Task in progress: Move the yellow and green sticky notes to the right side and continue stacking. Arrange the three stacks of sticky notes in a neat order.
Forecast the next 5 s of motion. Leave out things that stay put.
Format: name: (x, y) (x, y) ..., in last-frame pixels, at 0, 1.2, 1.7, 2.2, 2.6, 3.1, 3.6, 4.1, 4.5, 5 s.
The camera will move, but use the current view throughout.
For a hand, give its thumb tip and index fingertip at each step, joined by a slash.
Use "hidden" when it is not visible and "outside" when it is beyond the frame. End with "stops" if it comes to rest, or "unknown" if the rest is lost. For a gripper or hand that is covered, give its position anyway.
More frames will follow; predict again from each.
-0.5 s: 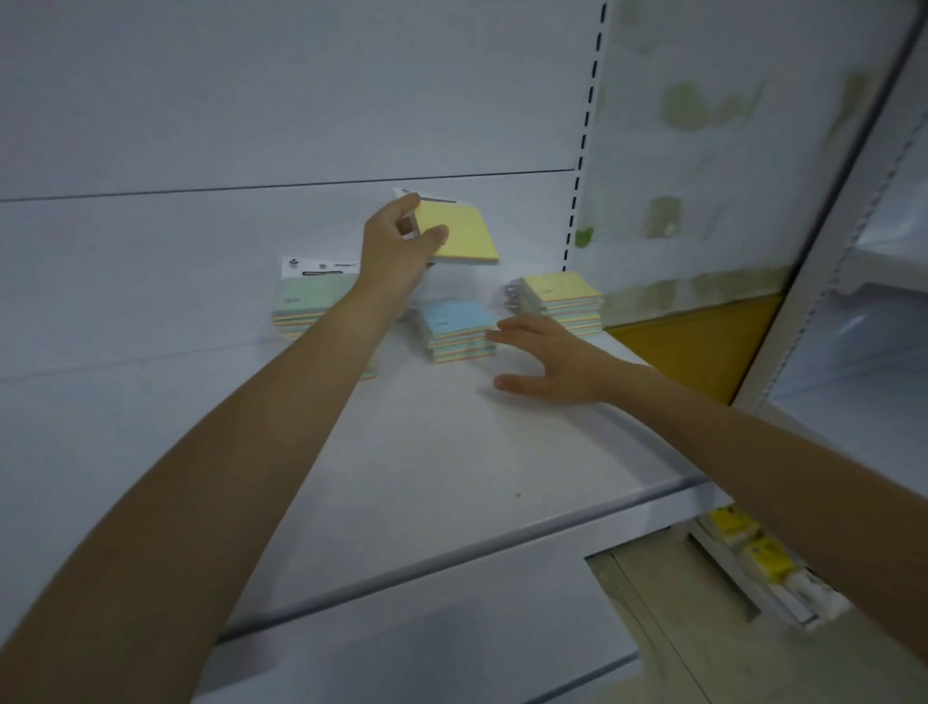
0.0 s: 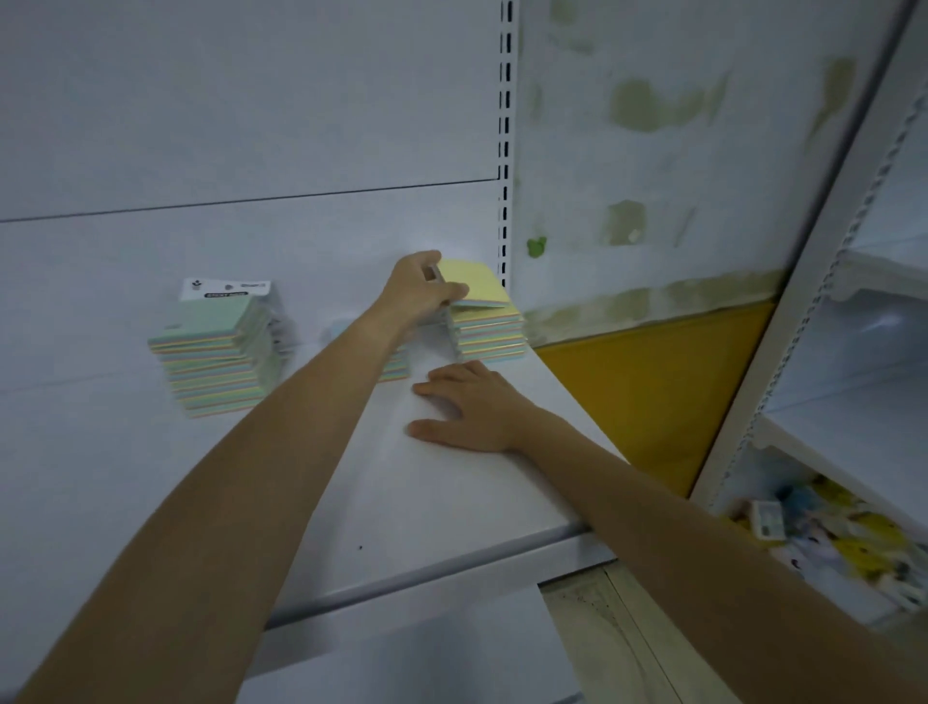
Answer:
left hand: (465, 292)/(433, 262) (235, 245)/(248, 227) (161, 342)/(175, 322) (185, 356)/(180, 322) (165, 342)/(164, 317) (174, 355)/(182, 338) (201, 386)/(185, 353) (199, 397)/(208, 366) (184, 363)/(203, 359) (142, 327)/(138, 303)
right hand: (409, 423)/(411, 382) (352, 371)/(354, 335) (221, 346)/(245, 310) (234, 348)/(247, 302) (247, 330)/(235, 322) (236, 363)/(236, 343) (236, 385)/(245, 362) (251, 396)/(254, 375) (245, 376)/(259, 364) (262, 318)/(283, 279)

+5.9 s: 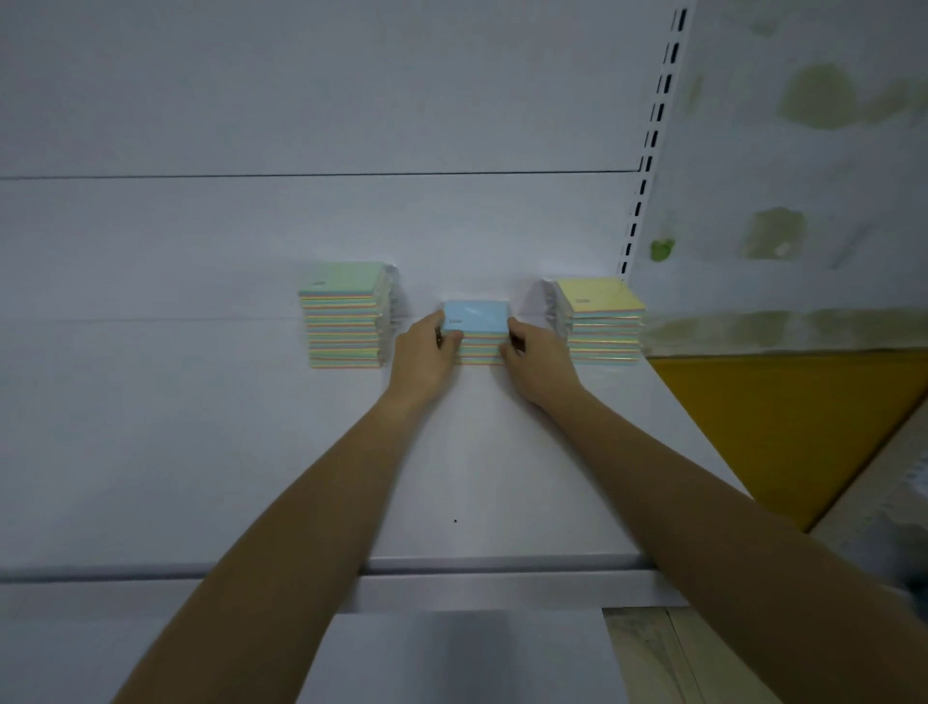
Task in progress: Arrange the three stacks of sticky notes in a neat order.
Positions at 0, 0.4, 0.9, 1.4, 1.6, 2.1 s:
blue-topped sticky note stack: (476, 331) (478, 330) (496, 336) stops
left hand: (452, 331)/(451, 318) (464, 351)/(453, 327) (494, 317)/(472, 267) (581, 308)/(583, 313) (579, 306)/(576, 301) (584, 332)/(570, 313)
right hand: (508, 343)/(506, 343) (506, 348)/(507, 352) (528, 299)/(530, 267) (622, 328)/(644, 297) (636, 322)/(639, 301) (628, 335)/(629, 309)

